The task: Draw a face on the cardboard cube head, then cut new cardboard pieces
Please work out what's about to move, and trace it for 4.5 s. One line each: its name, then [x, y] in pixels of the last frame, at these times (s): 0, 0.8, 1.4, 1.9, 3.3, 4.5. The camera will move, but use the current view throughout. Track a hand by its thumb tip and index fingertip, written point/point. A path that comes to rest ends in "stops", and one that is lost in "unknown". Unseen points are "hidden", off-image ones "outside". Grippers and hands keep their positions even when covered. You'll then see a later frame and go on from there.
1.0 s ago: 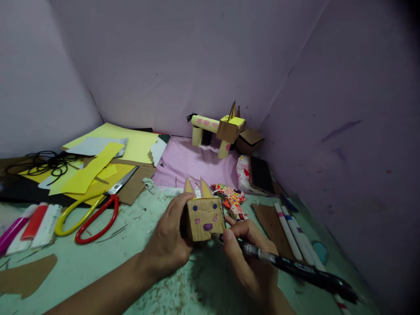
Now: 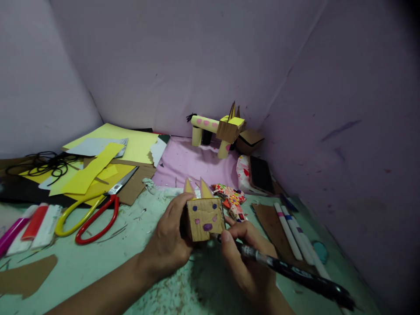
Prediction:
cardboard cube head with ears: [206, 218] [206, 218] [202, 209] [201, 208] [198, 208] [191, 203]
black marker pen: [282, 268] [282, 267] [306, 256] [266, 234] [245, 247] [241, 253]
left hand: [198, 233]/[193, 198] [198, 232]/[194, 197] [206, 229]/[192, 190] [199, 229]/[194, 189] [173, 219]/[195, 192] [176, 203]/[176, 182]
right hand: [224, 232]/[224, 245] [225, 232]/[224, 243] [257, 207]/[249, 210] [245, 201]/[238, 192] [224, 217]/[227, 203] [211, 227]/[219, 207]

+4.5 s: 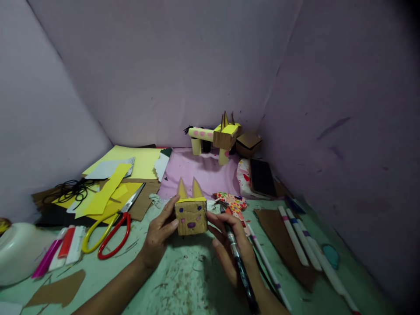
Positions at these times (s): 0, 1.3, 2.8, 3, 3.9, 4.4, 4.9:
cardboard cube head with ears: [192, 216] [192, 216] [186, 214] [188, 196] [193, 165] stops
black marker pen: [239, 262] [242, 265] [273, 254] [269, 252] [238, 241] [228, 260] [303, 267]
left hand: [178, 218]/[178, 197] [191, 235]/[180, 199] [181, 220]/[166, 205] [186, 199]/[171, 180] [181, 173]/[175, 153] unknown
right hand: [211, 238]/[216, 219] [215, 237]/[218, 220] [243, 219]/[255, 206] [244, 217]/[253, 205] [218, 231]/[217, 219] [217, 240]/[209, 226] [254, 218]/[250, 208]

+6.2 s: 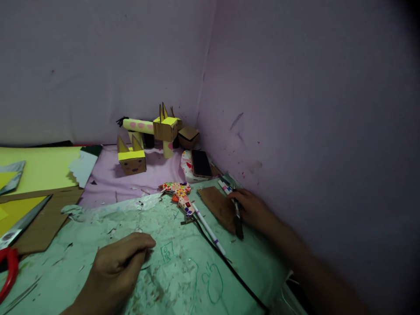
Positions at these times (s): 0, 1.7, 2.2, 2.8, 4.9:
large brown cardboard sheet: [52, 191] [52, 191] [52, 191] hidden outside
large yellow paper sheet: [39, 166] [39, 166] [39, 166] hidden outside
left hand: [148, 244]/[155, 249] [71, 294]/[99, 280] [17, 246]/[51, 227] [36, 247]/[47, 221] unknown

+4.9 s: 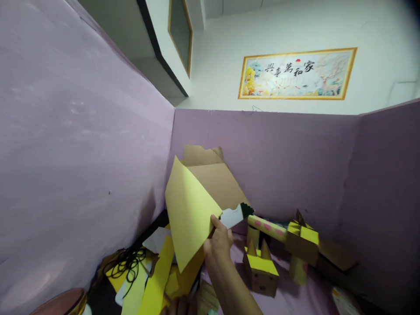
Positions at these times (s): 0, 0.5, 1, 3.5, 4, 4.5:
large brown cardboard sheet: [215, 182] [222, 194] [225, 217] hidden hidden hidden
large yellow paper sheet: [188, 213] [174, 262] [174, 262] [181, 254] [186, 250] [187, 255]
right hand: [215, 216]/[221, 218] [229, 226]/[238, 225] [263, 252]/[262, 243] unknown

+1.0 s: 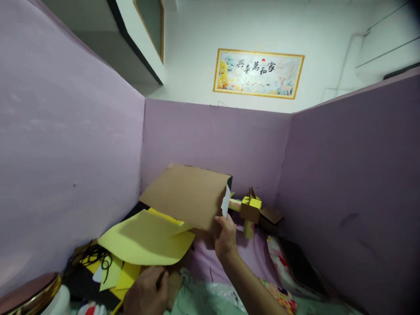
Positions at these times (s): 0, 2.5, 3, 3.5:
large brown cardboard sheet: [189, 196] hidden hidden outside
large yellow paper sheet: [148, 239] [155, 233] [158, 228] [158, 230]
left hand: [162, 274]/[168, 276] [160, 257]/[161, 244] [166, 247]/[164, 239] outside/[157, 302]

